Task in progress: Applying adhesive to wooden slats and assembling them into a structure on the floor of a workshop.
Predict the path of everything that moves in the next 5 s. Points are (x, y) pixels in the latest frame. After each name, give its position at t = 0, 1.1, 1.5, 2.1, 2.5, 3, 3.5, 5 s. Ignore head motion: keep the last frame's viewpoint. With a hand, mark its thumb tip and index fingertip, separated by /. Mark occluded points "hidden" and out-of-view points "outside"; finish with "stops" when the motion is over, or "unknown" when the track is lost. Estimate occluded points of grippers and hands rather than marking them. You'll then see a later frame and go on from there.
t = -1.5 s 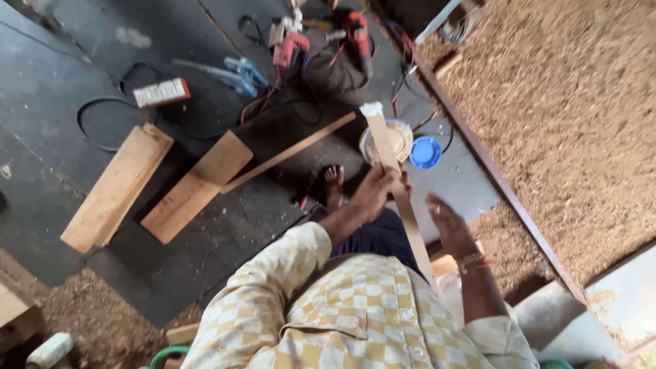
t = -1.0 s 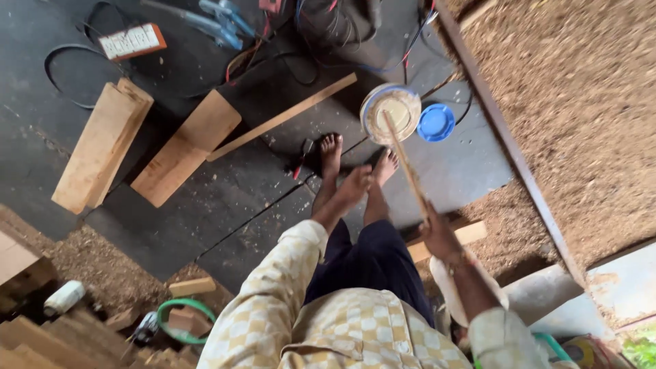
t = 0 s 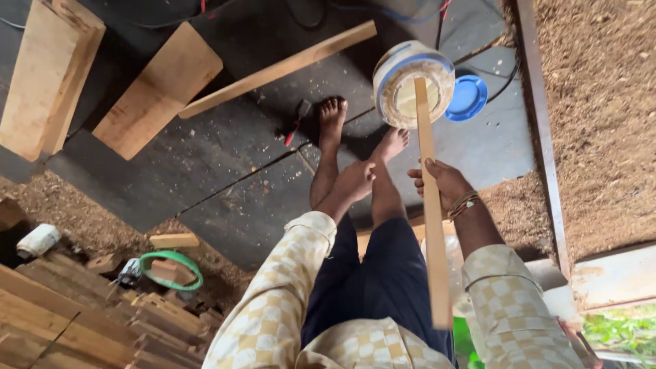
thin glue-tipped wooden slat: (432, 200) (429, 160) (427, 147) (417, 172) hidden hidden hidden hidden
left hand: (373, 175)/(373, 166) (307, 239)/(305, 227) (318, 272)/(313, 258) (283, 311)/(279, 302) outside outside outside outside
right hand: (430, 160)/(419, 164) (416, 151)/(417, 146) (407, 146)/(413, 147) (388, 115)/(412, 108) (171, 349)/(165, 339) outside outside outside

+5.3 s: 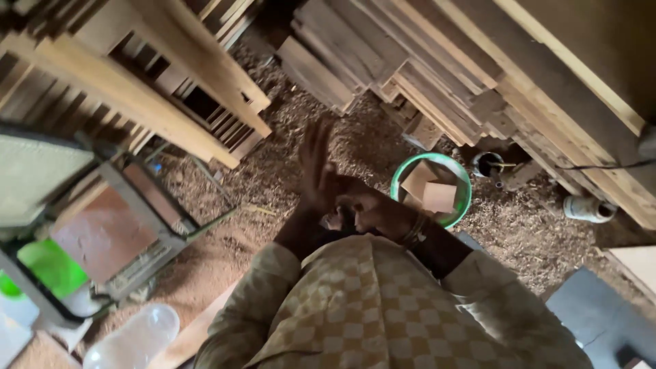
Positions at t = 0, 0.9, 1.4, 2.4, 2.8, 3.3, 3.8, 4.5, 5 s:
narrow wooden slat: hidden (411, 44) (412, 46) (361, 29) (400, 43) (438, 44) (432, 40) (424, 35) (424, 35)
left hand: (332, 163)/(330, 124) (315, 109)/(313, 119) (295, 158)/(290, 161) (360, 75)/(366, 79) (335, 102)/(340, 105) (328, 134)/(331, 137) (311, 137)/(309, 135) (345, 128)/(334, 132) (360, 212)/(354, 210)
right hand: (353, 226)/(324, 187) (451, 118)/(462, 132) (475, 98)/(493, 101) (366, 101)/(361, 105) (448, 122)/(441, 125) (470, 110)/(473, 110) (434, 147)/(437, 147) (367, 322)/(353, 322) outside

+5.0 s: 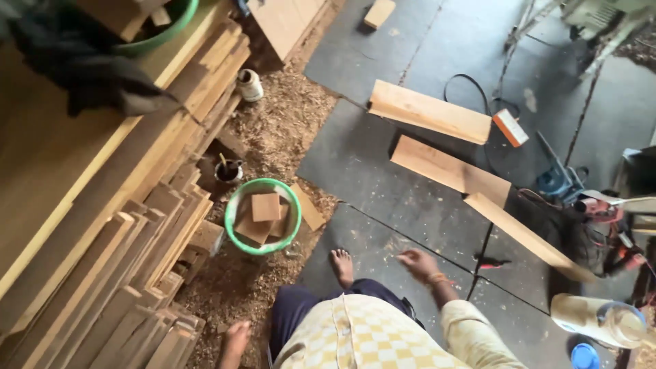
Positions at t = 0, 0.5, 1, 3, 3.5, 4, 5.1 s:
narrow wooden slat: (74, 287) (74, 287) (74, 287) hidden hidden hidden (146, 271)
left hand: (249, 320)/(251, 324) (281, 282)/(279, 279) (271, 308)/(272, 309) outside outside outside outside
right hand: (399, 257)/(401, 255) (432, 259)/(430, 261) (448, 234)/(447, 236) unknown

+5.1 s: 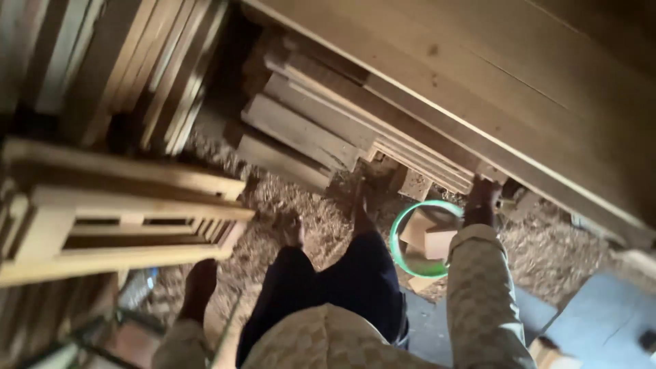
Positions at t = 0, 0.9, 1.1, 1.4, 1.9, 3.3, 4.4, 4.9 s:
narrow wooden slat: (379, 120) (340, 139) (336, 139) (335, 141) (311, 152) outside outside (437, 317)
thick wooden slat: hidden (406, 110) (405, 106) (396, 105) (368, 138) outside outside outside
left hand: (217, 259)/(216, 254) (370, 205)/(374, 205) (361, 209)/(363, 207) (359, 206)/(361, 208) (327, 204)/(327, 203) outside outside (397, 333)/(393, 325)
right hand: (454, 172)/(457, 170) (452, 161)/(488, 151) (449, 150)/(483, 147) (452, 169)/(458, 168) (437, 214)/(420, 199) outside outside outside

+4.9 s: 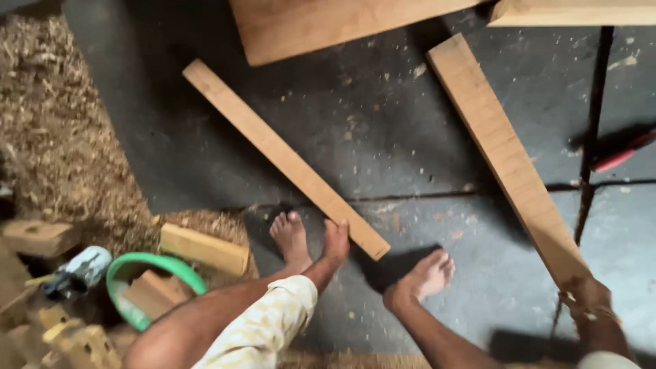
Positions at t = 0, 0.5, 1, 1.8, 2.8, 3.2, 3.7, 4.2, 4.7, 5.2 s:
narrow wooden slat: (286, 161) (311, 151) (311, 151) (311, 151) (311, 151) (311, 151) (321, 95) (324, 75) (331, 76) (318, 71)
thick wooden slat: (508, 169) (513, 144) (515, 147) (515, 147) (515, 147) (529, 151) (489, 98) (460, 29) (493, 25) (488, 40)
wide flat wooden board: (354, 18) (354, 18) outside outside outside outside stops
left hand: (346, 223)/(344, 224) (311, 45)/outside outside (286, 64)/(278, 62) outside (286, 170)/(328, 140) (329, 115)/(335, 118) (325, 69)/(306, 35) (325, 73)/(301, 38) (313, 122)/(335, 105)
right hand: (572, 276)/(571, 274) (517, 175)/(520, 174) (346, 78)/(360, 64) (381, 43)/(377, 33) (359, 78)/(360, 62) (517, 183)/(587, 155) (471, 160)/(509, 158) (437, 99)/(491, 76) (465, 94)/(517, 80) (456, 116)/(507, 104)

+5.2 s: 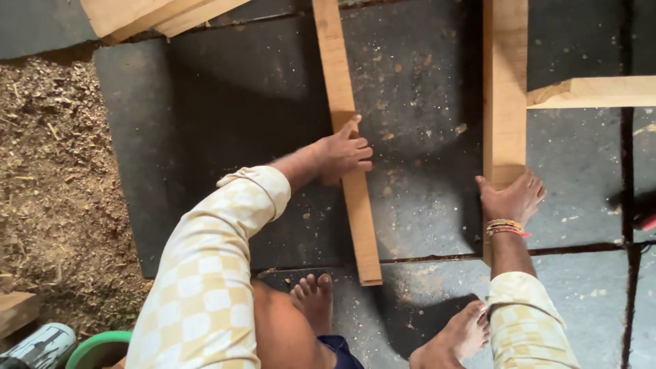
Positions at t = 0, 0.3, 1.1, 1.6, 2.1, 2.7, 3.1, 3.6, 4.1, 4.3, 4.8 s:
narrow wooden slat: (347, 133) (322, 131) (295, 154) (297, 142) (295, 136) (292, 134) (292, 133) (294, 137) (294, 145) (299, 149) (298, 155)
thick wooden slat: (505, 113) (484, 121) (478, 151) (465, 125) (462, 121) (461, 120) (462, 124) (467, 137) (460, 146) (458, 158) (459, 165)
left hand: (339, 182)/(364, 166) (314, 170)/(338, 164) (306, 159)/(272, 119) (314, 159)/(276, 118) (311, 157)/(273, 115) (306, 150)/(269, 111) (310, 151)/(270, 109) (309, 152)/(269, 108) (310, 150)/(270, 109) (313, 150)/(274, 111) (310, 160)/(273, 119)
right hand: (478, 180)/(527, 170) (459, 185)/(501, 178) (457, 174)/(503, 156) (454, 179)/(493, 164) (449, 178)/(487, 164) (445, 179)/(479, 159) (446, 183)/(478, 162) (448, 196)/(476, 160) (446, 203)/(476, 174) stops

